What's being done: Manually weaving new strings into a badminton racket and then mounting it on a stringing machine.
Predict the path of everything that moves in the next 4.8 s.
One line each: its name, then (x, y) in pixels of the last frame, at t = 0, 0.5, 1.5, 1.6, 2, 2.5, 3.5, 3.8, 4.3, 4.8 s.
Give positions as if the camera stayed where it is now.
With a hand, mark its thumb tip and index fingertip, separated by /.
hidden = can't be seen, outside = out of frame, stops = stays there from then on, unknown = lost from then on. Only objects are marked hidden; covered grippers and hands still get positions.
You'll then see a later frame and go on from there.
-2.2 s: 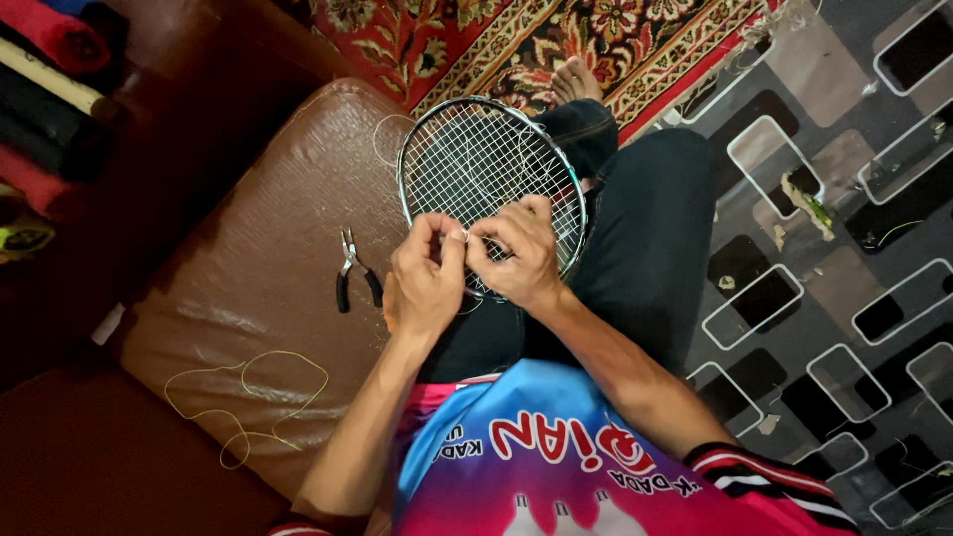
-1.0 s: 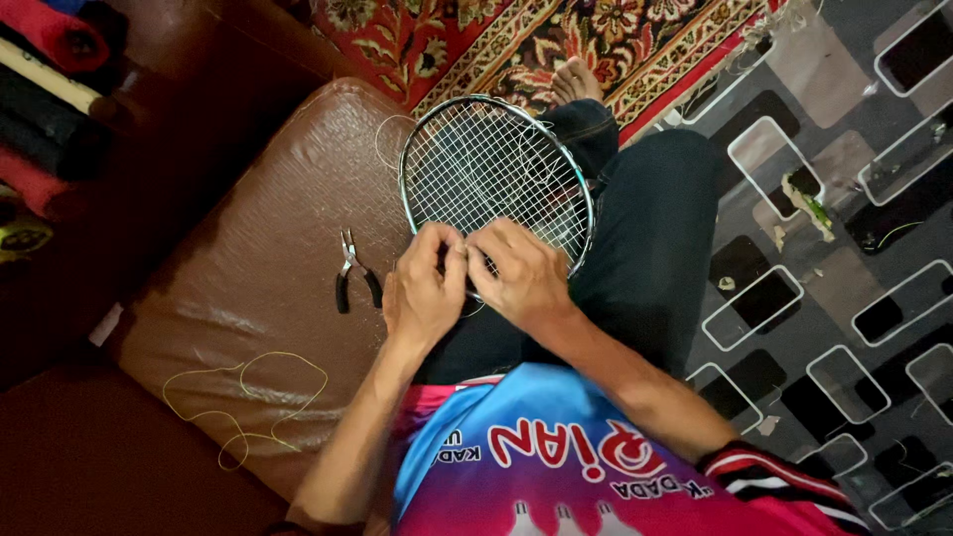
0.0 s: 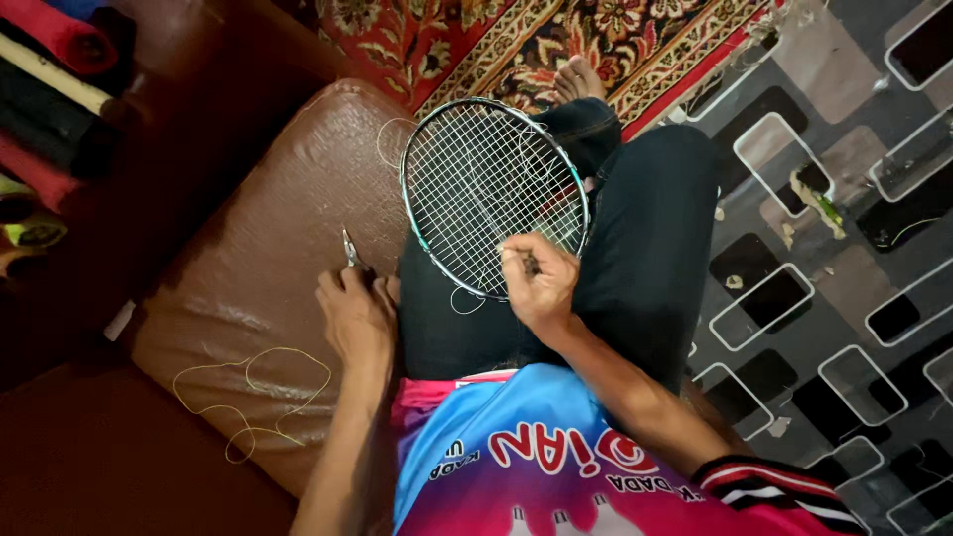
black-handled pliers: (353, 262) (341, 264) (481, 277) (480, 278) (487, 275) (479, 265) (475, 262) (476, 264) (475, 264) (464, 275)
white racket string: (500, 246) (499, 237) (500, 241) (497, 240) (498, 239) (496, 229) (490, 229) (491, 235) (493, 224) (492, 236)
left hand: (381, 279)/(356, 281) (352, 271)/(345, 278) (490, 283)/(478, 302) (489, 283)/(479, 301) (490, 276)/(481, 307) (485, 259)/(479, 303) (480, 258)/(479, 299) (482, 260)/(484, 301) (480, 255)/(480, 301) (464, 265)/(468, 308)
right hand: (506, 246)/(500, 247) (507, 243)/(500, 242) (508, 243)/(506, 244) (507, 242)/(506, 243) (504, 243)/(503, 244) (503, 231)/(493, 231) (484, 240)/(514, 253) (485, 242)/(520, 264) (498, 228)/(492, 232) (502, 240)/(497, 240)

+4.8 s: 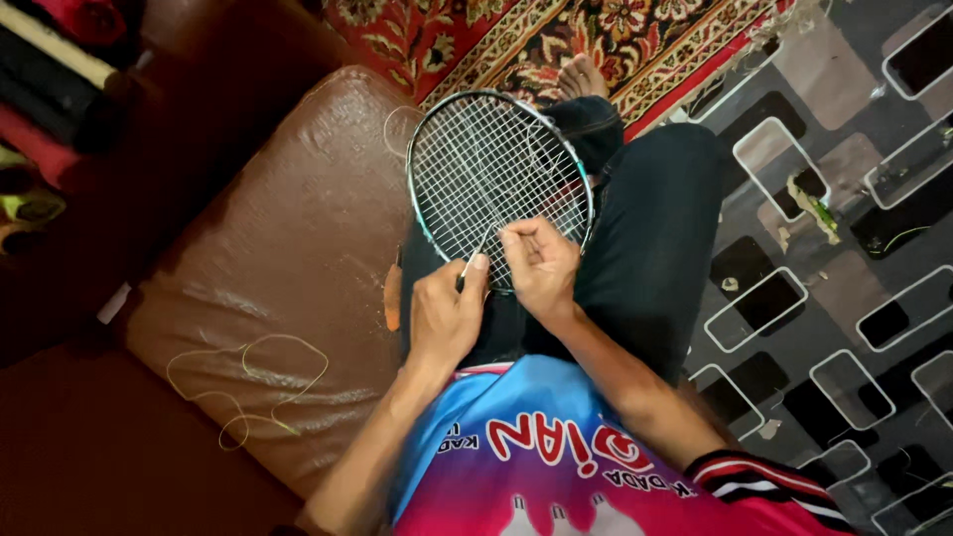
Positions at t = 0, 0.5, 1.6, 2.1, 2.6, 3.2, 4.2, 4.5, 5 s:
badminton racket with orange grip: (499, 189) (504, 195) (447, 214) (448, 213) (467, 187) outside outside hidden hidden
black-handled pliers: (471, 264) (418, 247) (501, 227) (491, 210) (383, 279) (348, 279) (245, 199) (158, 56) outside
white racket string: (497, 228) (521, 217) (367, 124) (367, 124) (367, 124) hidden hidden hidden hidden
left hand: (471, 255)/(472, 298) (449, 250)/(429, 267) (499, 204)/(501, 235) (500, 200)/(498, 229) (416, 266)/(417, 275) (374, 275)/(361, 293) (263, 193)/(262, 199) (146, 40)/(177, 71) outside
right hand: (508, 231)/(503, 231) (584, 253)/(579, 234) (520, 278)/(522, 271) (522, 279)/(522, 273) (540, 257)/(541, 260) (657, 53)/(654, 65) outside outside unknown

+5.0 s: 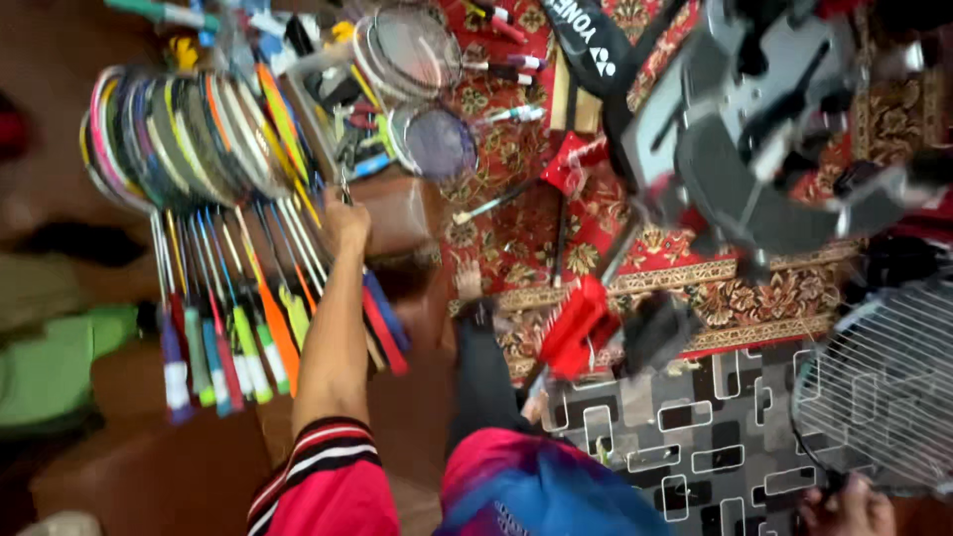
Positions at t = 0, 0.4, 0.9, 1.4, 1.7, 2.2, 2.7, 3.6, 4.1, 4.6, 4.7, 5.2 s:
badminton racket with orange grip: (890, 395) outside outside outside outside outside outside outside outside outside outside outside
white racket string: hidden hidden hidden hidden hidden hidden hidden outside (763, 529) (747, 469) (767, 452) outside
grey stringing machine turntable: (782, 127) (782, 127) (782, 127) (782, 127) (769, 146) (808, 172) (803, 185) (777, 173) stops
left hand: (340, 209)/(336, 206) (327, 205)/(310, 192) (327, 263)/(340, 267) (841, 308)/(822, 291) (828, 249)/(813, 256) (807, 305)/(816, 303) (802, 343)/(793, 340) outside unknown
right hand: (858, 460)/(844, 472) (937, 482)/(912, 502) outside outside outside outside outside (937, 532)/(813, 511) outside/(951, 457) (916, 476)/(817, 523) (901, 471)/(817, 527) outside/(896, 448)

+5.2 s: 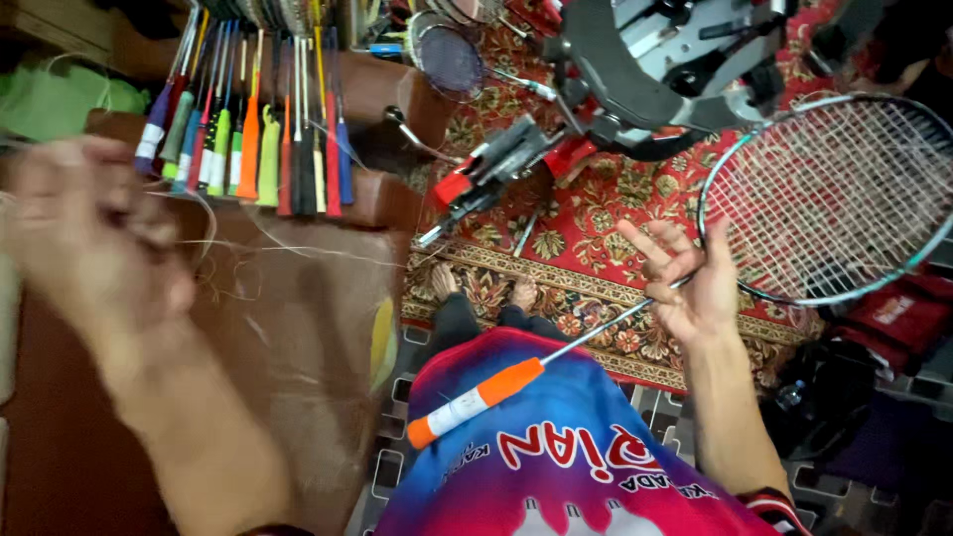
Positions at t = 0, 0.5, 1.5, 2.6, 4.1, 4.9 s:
badminton racket with orange grip: (826, 201) (711, 224) (710, 164) (737, 28) outside (729, 1)
white racket string: (201, 231) (20, 26) hidden hidden hidden hidden
grey stringing machine turntable: (685, 52) (685, 52) (685, 52) (685, 52) (685, 52) (694, 21)
left hand: (92, 140)/(117, 157) outside (523, 258)/(529, 246) (677, 118)/(683, 98) (656, 40)/(677, 23) (612, 99)/(583, 84)
right hand: (728, 217)/(655, 232) (652, 214)/(582, 210) (557, 219)/(532, 204) outside outside outside

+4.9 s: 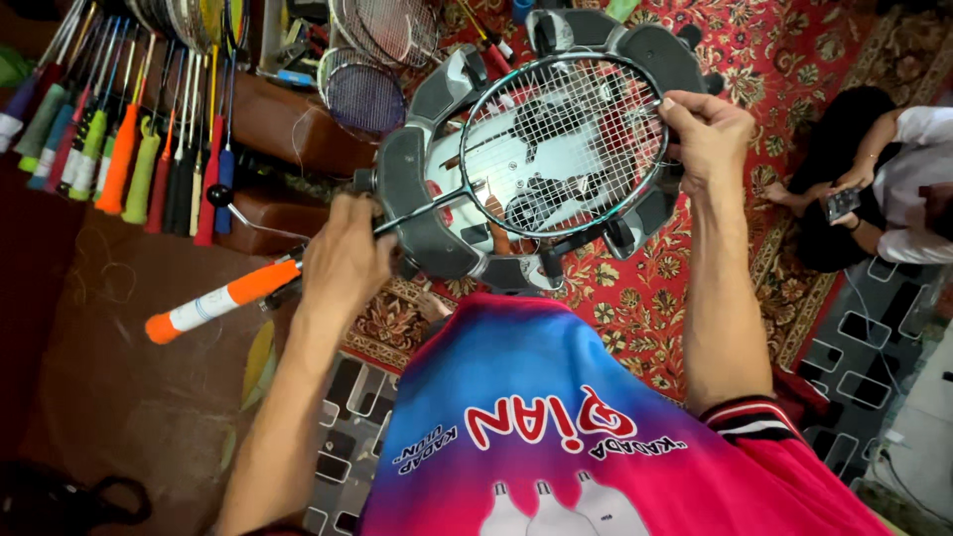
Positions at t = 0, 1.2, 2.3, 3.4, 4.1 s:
left hand: (401, 235)/(380, 211) (358, 237)/(371, 206) (358, 228)/(372, 210) stops
right hand: (665, 101)/(668, 94) (667, 104)/(666, 97) (664, 104)/(665, 97) (734, 81)/(732, 65) (718, 77)/(713, 66)

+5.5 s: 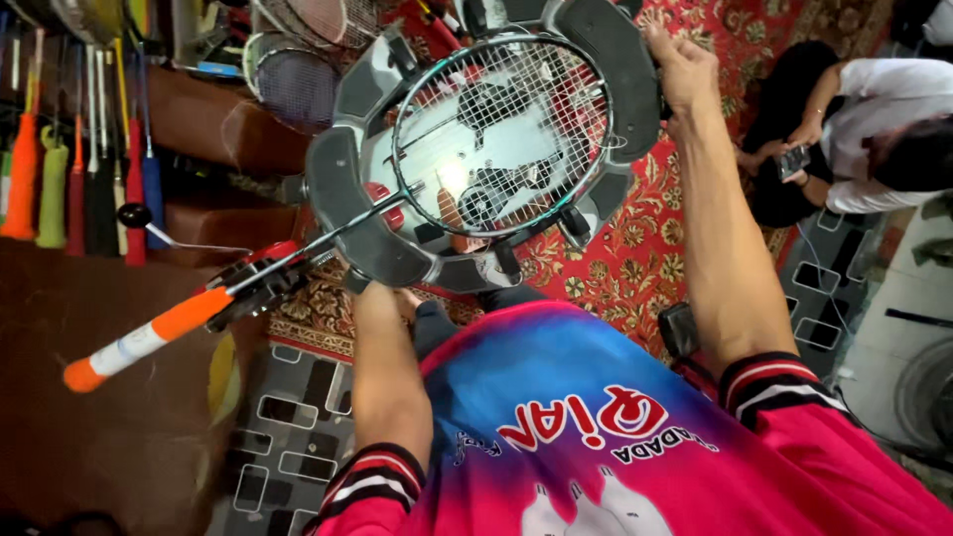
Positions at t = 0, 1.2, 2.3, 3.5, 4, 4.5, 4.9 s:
badminton racket with orange grip: (502, 137) (502, 153) (495, 155) (498, 151) (494, 146) (491, 153) (486, 158)
left hand: (335, 289)/(364, 294) (339, 199)/(311, 178) (408, 156)/(408, 151) (400, 149)/(409, 162) (404, 151)/(409, 162) (405, 163)/(400, 152) (404, 162)/(387, 146)
right hand: (655, 27)/(653, 45) (655, 169)/(672, 165) (616, 206)/(617, 198) (667, 181)/(649, 221) (664, 198)/(661, 214) (619, 273)/(627, 258) (612, 279)/(593, 302)

